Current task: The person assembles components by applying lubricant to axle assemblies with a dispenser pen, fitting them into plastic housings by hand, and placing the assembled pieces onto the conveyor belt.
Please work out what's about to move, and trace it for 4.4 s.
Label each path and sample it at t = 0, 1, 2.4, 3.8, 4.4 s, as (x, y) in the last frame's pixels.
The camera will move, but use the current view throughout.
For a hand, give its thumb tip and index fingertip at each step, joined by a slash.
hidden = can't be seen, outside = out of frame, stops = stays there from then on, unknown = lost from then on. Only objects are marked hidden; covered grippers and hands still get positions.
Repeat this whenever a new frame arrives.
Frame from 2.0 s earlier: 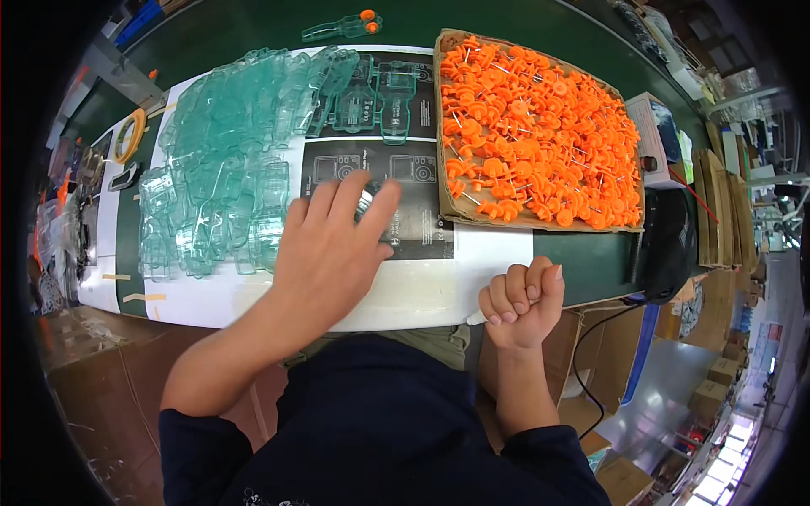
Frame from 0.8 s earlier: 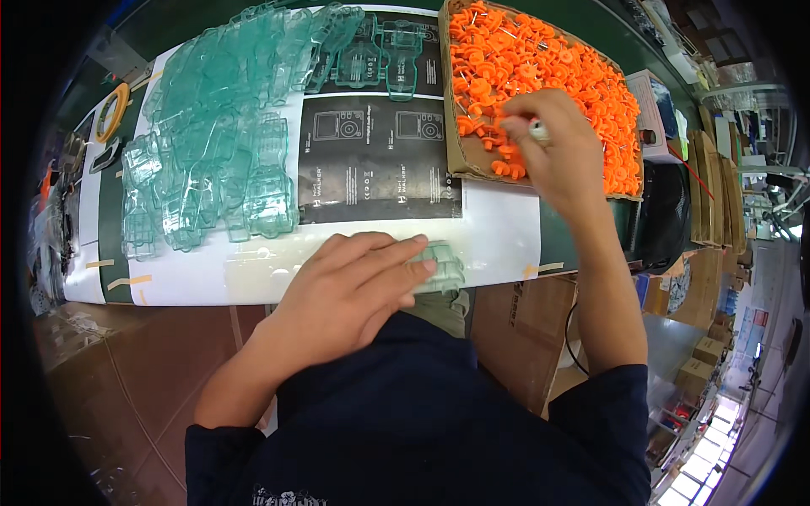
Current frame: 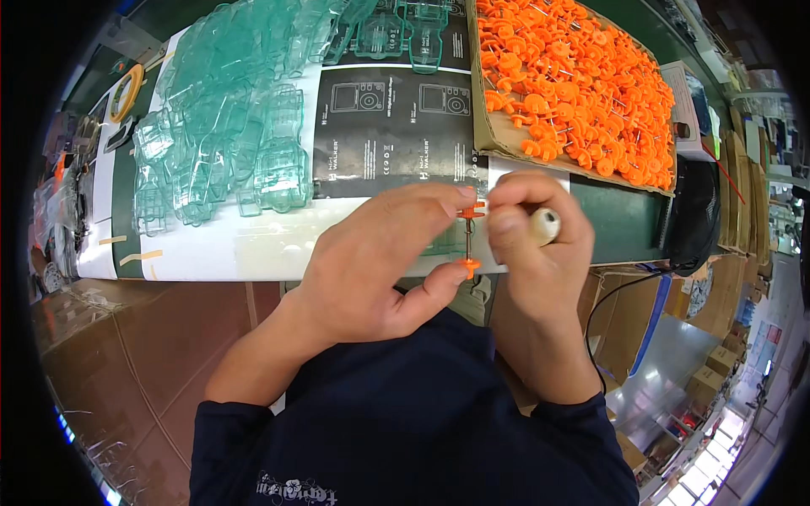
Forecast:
white dispenser pen: (543, 225) (512, 261) (486, 222) (478, 250) (476, 249)
clear green plastic housing: (437, 238) (437, 238) (451, 230) (458, 232) (462, 232)
axle with orange wheels: (470, 238) (472, 244) (457, 227) (457, 239) (460, 242)
left hand: (456, 267)/(465, 217) (454, 271)/(459, 215) (446, 252)/(458, 201) (440, 256)/(464, 207) (442, 258)/(467, 210)
right hand: (496, 206)/(497, 198) (680, 230)/(630, 275) (619, 172)/(571, 215) (614, 223)/(559, 262) (615, 224)/(559, 264)

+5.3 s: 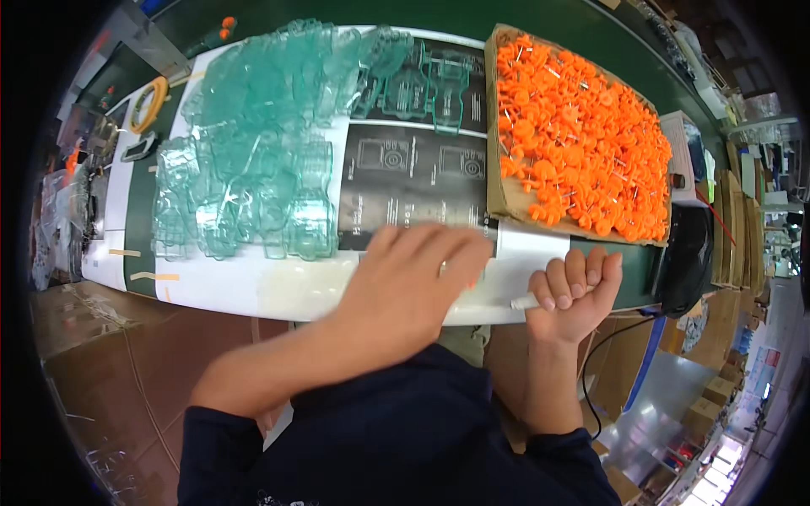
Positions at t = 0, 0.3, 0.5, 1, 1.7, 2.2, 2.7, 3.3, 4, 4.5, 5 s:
white dispenser pen: (529, 301) (518, 317) (515, 315) (516, 316) (556, 184) (624, 191) (552, 241) (538, 299) (528, 312) (513, 307) (524, 280)
clear green plastic housing: (478, 268) outside (427, 10) stops
axle with orange wheels: (475, 276) outside (478, 12) stops
clear green plastic housing: (447, 86) (447, 86) (447, 86) (450, 157) (452, 287) (468, 281) (478, 290) (478, 290) (478, 290) (460, 283) (461, 285)
axle with orange wheels: hidden hidden hidden hidden hidden hidden (501, 298) (500, 310) (485, 298) (469, 284) (468, 284)
left hand: (440, 285)/(476, 243) (448, 12)/outside (424, 76)/(442, 37) (493, 228)/(526, 208) (441, 326)/(461, 303) (450, 308)/(462, 283) (465, 299)/(494, 261) (472, 327)/(494, 273) (462, 312)/(486, 272) (450, 296)/(474, 256) (451, 300)/(469, 257)
right hand: (617, 252)/(597, 282) (597, 274)/(574, 303) (592, 272)/(570, 301) (590, 268)/(570, 297) (552, 185)/(559, 182) (604, 182)/(598, 183) (518, 253)/(512, 262) (674, 291)/(628, 330) (651, 279)/(610, 314) (622, 259)/(587, 300) (598, 231)/(556, 269)

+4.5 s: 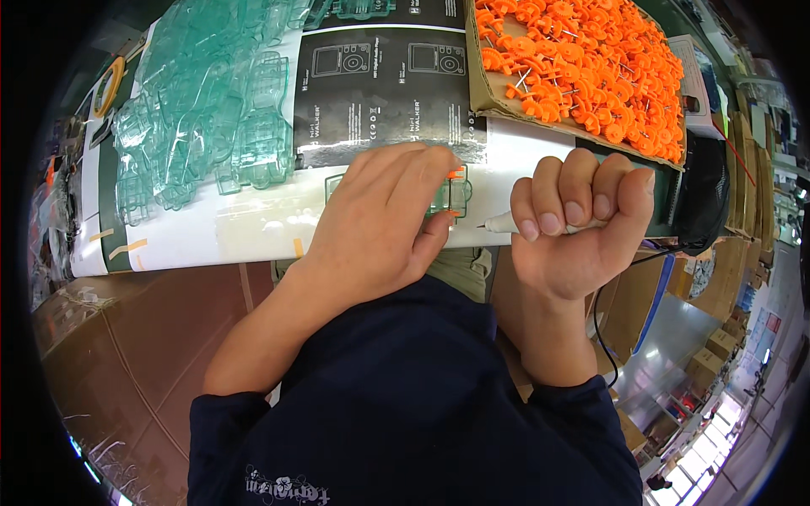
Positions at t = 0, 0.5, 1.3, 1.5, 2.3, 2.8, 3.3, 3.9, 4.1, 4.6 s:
white dispenser pen: (511, 224) (523, 188) (479, 213) (471, 212) (516, 237) (510, 250) (507, 251) (574, 84) (537, 60) (607, 126)
clear green plastic housing: (443, 196) (442, 197) (450, 191) (451, 191) outside outside stops
axle with orange wheels: (453, 195) (435, 183) (413, 182) (413, 173) (459, 68) hidden hidden hidden hidden hidden
clear green plastic housing: hidden hidden hidden hidden hidden hidden (174, 32) (447, 207) (398, 194) (396, 199)
left hand: (436, 217)/(459, 164) (436, 222)/(453, 166) (445, 217)/(455, 172) (446, 218)/(454, 171) (432, 121)/(468, 73) outside (175, 40)/(164, 16) (418, 236)/(438, 194) (426, 249)/(417, 174) (422, 197)/(440, 133)
right hand: (645, 167)/(605, 215) (614, 126)/(563, 173) (619, 169)/(575, 221) (616, 174)/(560, 223) (617, 184)/(592, 220) (600, 201)/(574, 236) (596, 193)/(572, 231) (566, 76)/(566, 74) (538, 61)/(547, 55) (585, 68)/(573, 67)

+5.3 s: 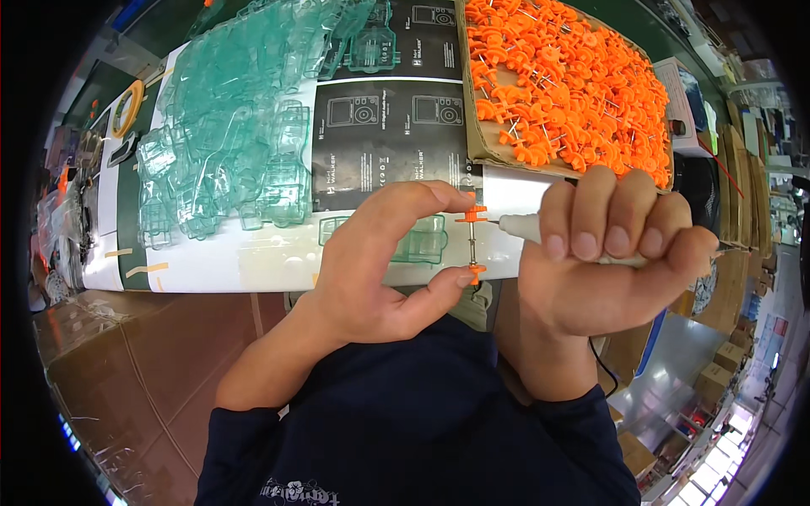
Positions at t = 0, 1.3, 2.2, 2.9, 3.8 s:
white dispenser pen: (537, 229) (486, 270) (433, 226) (443, 253) (536, 218)
clear green plastic housing: (399, 239) (424, 239) stops
axle with orange wheels: (472, 244) (432, 240) stops
left hand: (459, 272)/(461, 202) (421, 257)/(433, 216) (427, 260)/(429, 207) (421, 259)/(426, 217) (419, 259)/(428, 216)
right hand: (701, 228)/(656, 267) (612, 217)/(572, 259) (517, 146)/(492, 202) (566, 202)/(522, 247) (512, 196)/(505, 204)

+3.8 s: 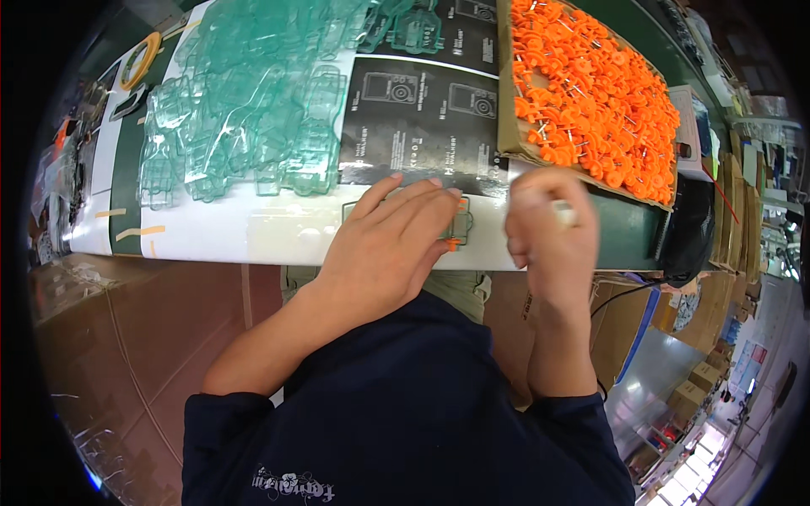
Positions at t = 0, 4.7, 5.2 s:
white dispenser pen: (562, 215) (505, 229) (501, 223)
right hand: (541, 192)/(533, 199) (469, 224)/(459, 216) (472, 227)/(462, 215)

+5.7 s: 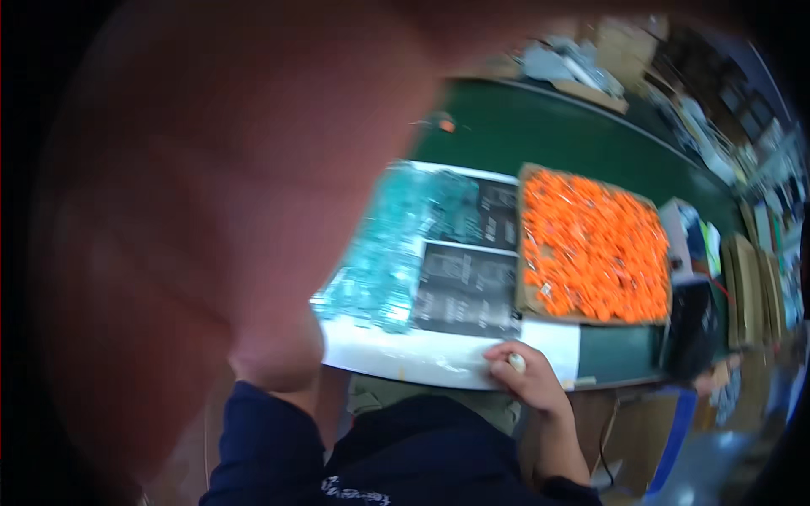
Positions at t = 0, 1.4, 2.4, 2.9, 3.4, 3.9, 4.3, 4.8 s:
white dispenser pen: (516, 363) (575, 283) (550, 268) (584, 285) (585, 328) (562, 356) (535, 376) (526, 374)
clear green plastic housing: hidden hidden (427, 182) (486, 340) (484, 357) (477, 355) stops
axle with orange wheels: hidden hidden hidden (555, 274) (559, 301) (527, 326) (501, 352) (503, 366)
right hand: (491, 367)/(486, 358) (561, 292)/(559, 287) (549, 273)/(551, 266) (564, 285)/(565, 285) (563, 316)/(567, 311) (529, 349)/(532, 343) (505, 372)/(506, 366) (635, 357)/(593, 381)

